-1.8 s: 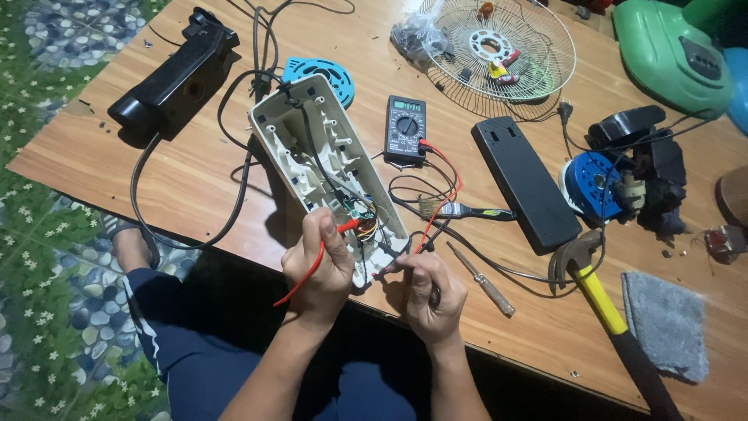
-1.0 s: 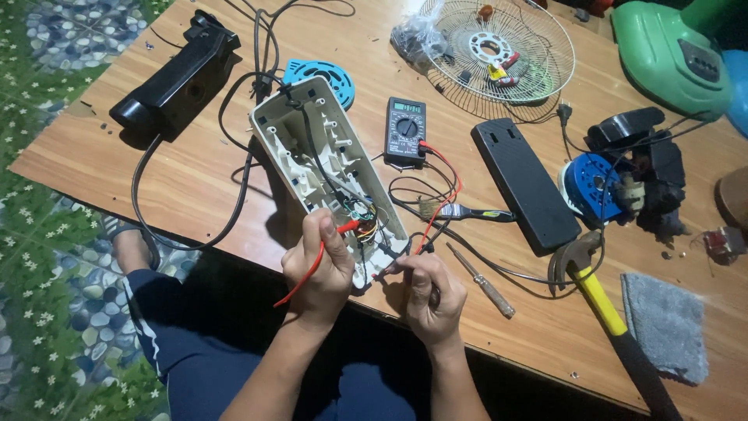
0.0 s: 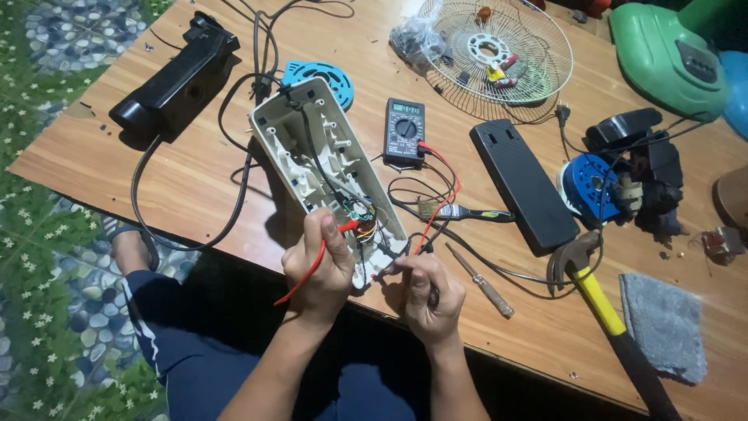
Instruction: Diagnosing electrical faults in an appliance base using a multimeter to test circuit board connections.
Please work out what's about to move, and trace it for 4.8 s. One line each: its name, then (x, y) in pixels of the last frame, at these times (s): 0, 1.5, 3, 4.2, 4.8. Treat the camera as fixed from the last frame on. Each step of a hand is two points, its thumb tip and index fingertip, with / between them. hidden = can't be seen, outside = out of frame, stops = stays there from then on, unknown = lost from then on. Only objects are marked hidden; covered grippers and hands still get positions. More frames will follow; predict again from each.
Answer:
black multimeter probe: (403, 255) (396, 257) stops
left hand: (328, 218)/(332, 213) (326, 218)/(338, 216) (329, 214)/(340, 214) (325, 209)/(337, 213) (319, 200)/(327, 206)

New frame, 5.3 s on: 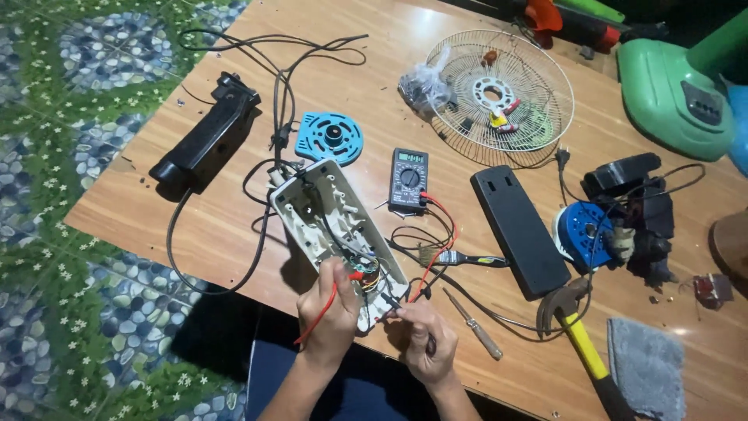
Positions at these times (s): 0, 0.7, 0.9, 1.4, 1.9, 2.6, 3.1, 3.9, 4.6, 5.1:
left hand: (340, 266)/(343, 261) (340, 272)/(341, 267) (345, 269)/(344, 266) (348, 268)/(348, 269) (350, 269)/(348, 268) (346, 271)/(346, 270) (343, 263)/(347, 269) (322, 265)/(335, 272) (323, 263)/(335, 275) (330, 277)/(338, 279)

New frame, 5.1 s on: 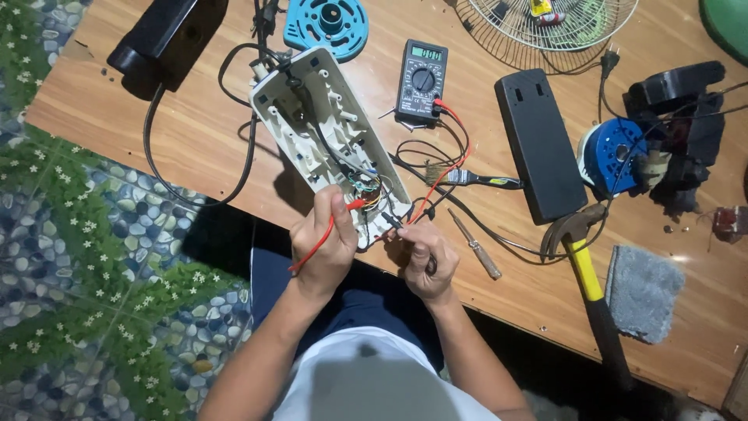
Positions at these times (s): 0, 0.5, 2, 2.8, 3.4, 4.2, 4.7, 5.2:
left hand: (336, 194)/(347, 195) (340, 196)/(348, 193) (340, 201)/(347, 198) (337, 200)/(346, 197) (335, 200)/(344, 197) (348, 201)/(353, 200) (366, 201)/(360, 198) (362, 199)/(359, 198)

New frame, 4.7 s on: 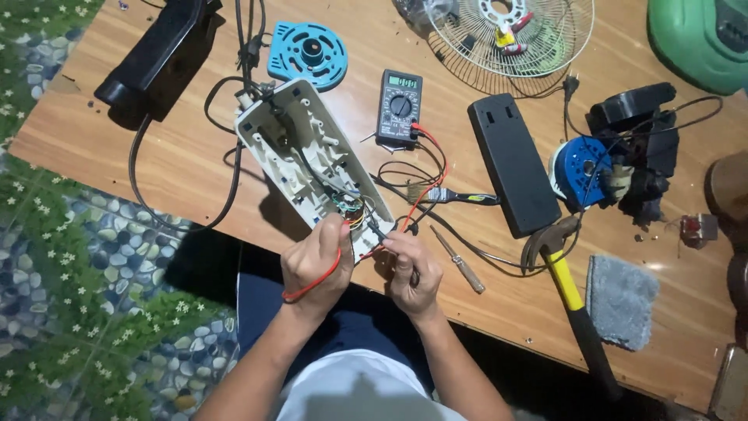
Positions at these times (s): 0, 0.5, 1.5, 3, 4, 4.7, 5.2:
left hand: (349, 225)/(343, 223) (345, 223)/(343, 223) (340, 220)/(343, 217) (339, 219)/(342, 218) stops

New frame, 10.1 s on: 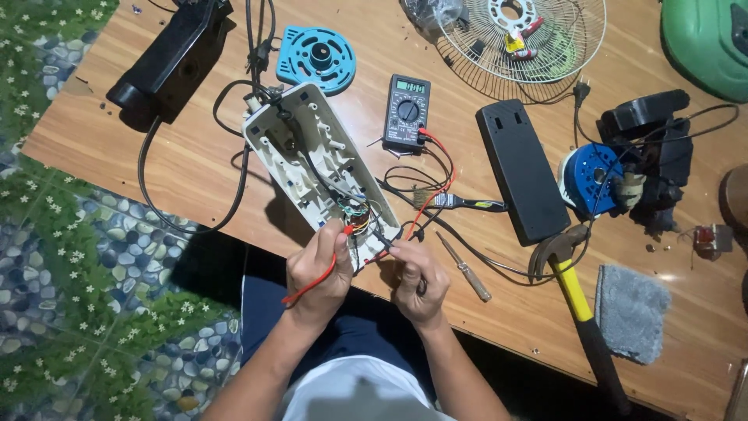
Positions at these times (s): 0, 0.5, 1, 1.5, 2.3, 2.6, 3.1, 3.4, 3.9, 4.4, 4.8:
red multimeter probe: (347, 230) (347, 231) (348, 232) (347, 232) (348, 236) (347, 237) (347, 235) (346, 237) (346, 237) (349, 248) (348, 253)
left hand: (344, 235)/(349, 227) (342, 235)/(349, 227) (344, 237)/(351, 229) (342, 239)/(349, 227) (339, 237)/(349, 231) (337, 238)/(347, 232) (339, 237)/(347, 231) (337, 238)/(347, 232) (336, 235)/(347, 231) (339, 245)/(348, 244) (338, 257)/(344, 251)

